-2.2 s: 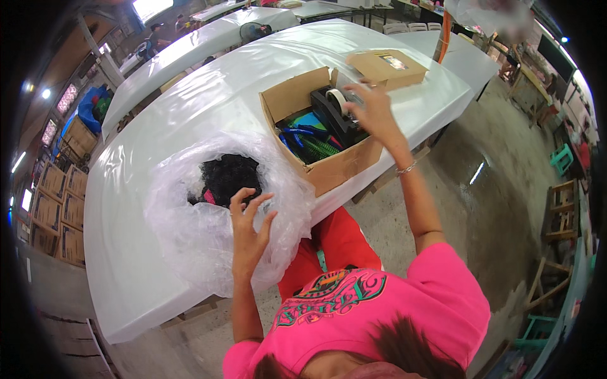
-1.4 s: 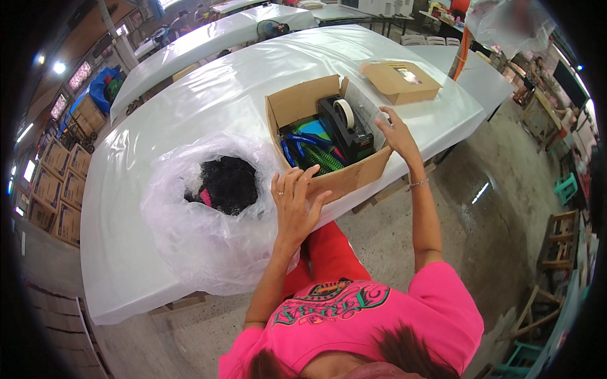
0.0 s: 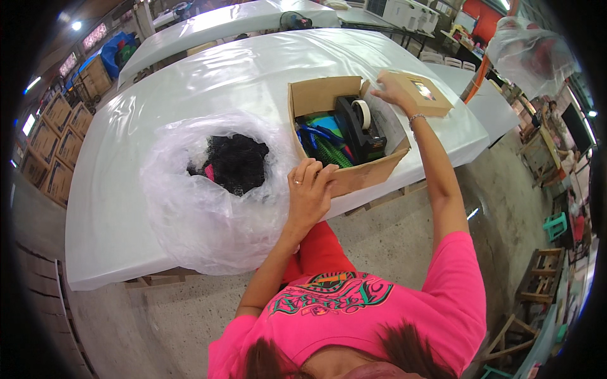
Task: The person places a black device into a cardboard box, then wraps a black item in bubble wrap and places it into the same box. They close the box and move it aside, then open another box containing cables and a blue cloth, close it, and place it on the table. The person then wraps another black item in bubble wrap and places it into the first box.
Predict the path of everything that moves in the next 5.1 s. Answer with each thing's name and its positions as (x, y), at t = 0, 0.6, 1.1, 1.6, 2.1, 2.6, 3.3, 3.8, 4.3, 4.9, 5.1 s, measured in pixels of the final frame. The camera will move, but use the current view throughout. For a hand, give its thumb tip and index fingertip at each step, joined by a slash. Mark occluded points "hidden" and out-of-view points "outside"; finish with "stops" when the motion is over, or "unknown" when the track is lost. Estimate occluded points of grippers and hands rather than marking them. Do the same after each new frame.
translucent plastic bag with black items: (218, 191) (218, 191) (218, 191) (229, 199) (223, 200) (208, 190) (245, 203) (237, 181) (234, 187) (229, 173) (218, 172)
left hand: (332, 184)/(335, 169) (338, 195)/(339, 165) (185, 200)/(169, 182) (170, 224)/(166, 228) (179, 227)/(170, 224) (146, 202)/(139, 186) (199, 177)/(198, 156) (200, 229)/(196, 211) (206, 194)/(204, 178) (197, 168)/(199, 154) (203, 172)/(205, 158)
right hand: (371, 92)/(375, 81) (316, 96)/(317, 77) (285, 98)/(286, 84) (270, 155)/(273, 121) (269, 124)/(267, 117) (246, 104)/(233, 114) (209, 205)/(198, 164) (266, 134)/(267, 116) (192, 248)/(178, 215) (216, 215)/(230, 154) (208, 202)/(225, 146)

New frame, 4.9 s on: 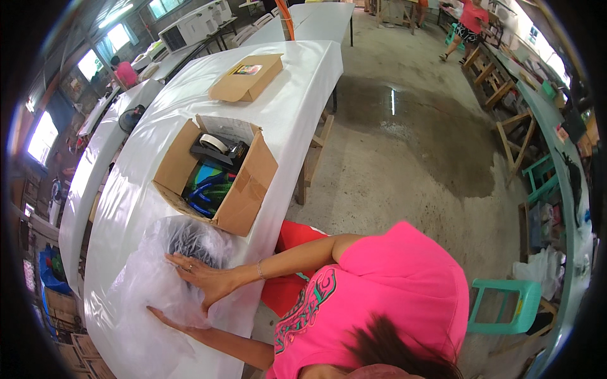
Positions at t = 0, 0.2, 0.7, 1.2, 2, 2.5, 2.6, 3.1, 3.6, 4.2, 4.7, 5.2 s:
translucent plastic bag with black items: (173, 284) (166, 292) (173, 283) (181, 287) (177, 274) (183, 274) (184, 276) (178, 275) (179, 272) (171, 272) (175, 277) (180, 277)
left hand: (159, 301)/(152, 291) (164, 299)/(157, 289) (150, 313)/(144, 302) (158, 362)/(151, 362) (176, 262)/(162, 264) (167, 257)/(153, 258) (165, 255)/(149, 252) (169, 226)/(163, 232) (171, 221)/(164, 227) (151, 268)/(135, 258) (183, 270)/(156, 260) (187, 267)/(170, 259)
right hand: (204, 314)/(165, 271) (189, 313)/(156, 271) (178, 299)/(169, 283) (180, 284)/(174, 276) (198, 295)/(187, 282) (183, 212)/(183, 210) (188, 204)/(191, 204) (191, 210)/(197, 208) (191, 210)/(196, 207) (181, 294)/(141, 249) (190, 257)/(171, 233) (221, 342)/(168, 335)

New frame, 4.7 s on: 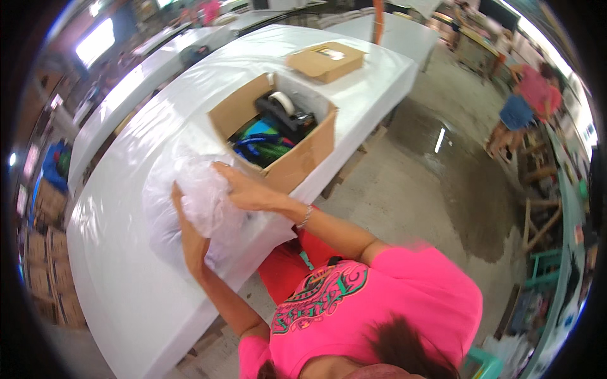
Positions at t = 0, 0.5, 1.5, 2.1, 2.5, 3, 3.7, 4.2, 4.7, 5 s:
translucent plastic bag with black items: (201, 207) (203, 210) (187, 213) (175, 240) (188, 229) (191, 233) (202, 230) (205, 234) (196, 247) (190, 257)
left hand: (209, 204)/(185, 183) (211, 204)/(197, 189) (188, 222)/(172, 211) (182, 291)/(160, 258) (203, 256)/(177, 235) (182, 259)/(173, 245) (212, 240)/(192, 228) (169, 256)/(182, 240) (142, 318)/(147, 286) (145, 329)/(105, 321)
right hand: (221, 194)/(213, 165) (271, 285)/(204, 257) (204, 241)/(184, 175) (225, 233)/(188, 191) (214, 225)/(199, 196) (216, 206)/(214, 185) (225, 211)/(213, 210) (226, 216)/(217, 215) (239, 191)/(222, 185) (234, 212)/(225, 200)

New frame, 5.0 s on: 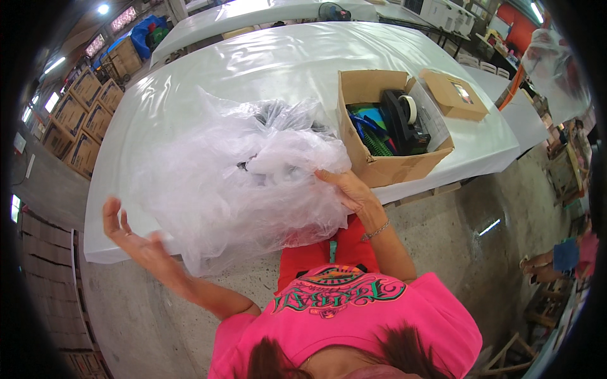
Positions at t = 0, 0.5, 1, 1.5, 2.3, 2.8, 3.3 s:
translucent plastic bag with black items: (249, 182) (272, 185) (274, 182) (285, 180) (281, 177) (289, 184) (282, 179)
left hand: (165, 223)/(123, 188) (274, 199)/(269, 159) (268, 169)/(263, 150) (244, 149)/(238, 157) (253, 102)/(250, 95) (218, 113)/(229, 113) (225, 130)/(204, 117)
right hand: (320, 172)/(315, 155) (322, 185)/(314, 168) (336, 171)/(323, 167) (343, 167)/(331, 162) (337, 182)/(321, 182) (357, 189)/(345, 182) (333, 205)/(341, 186)

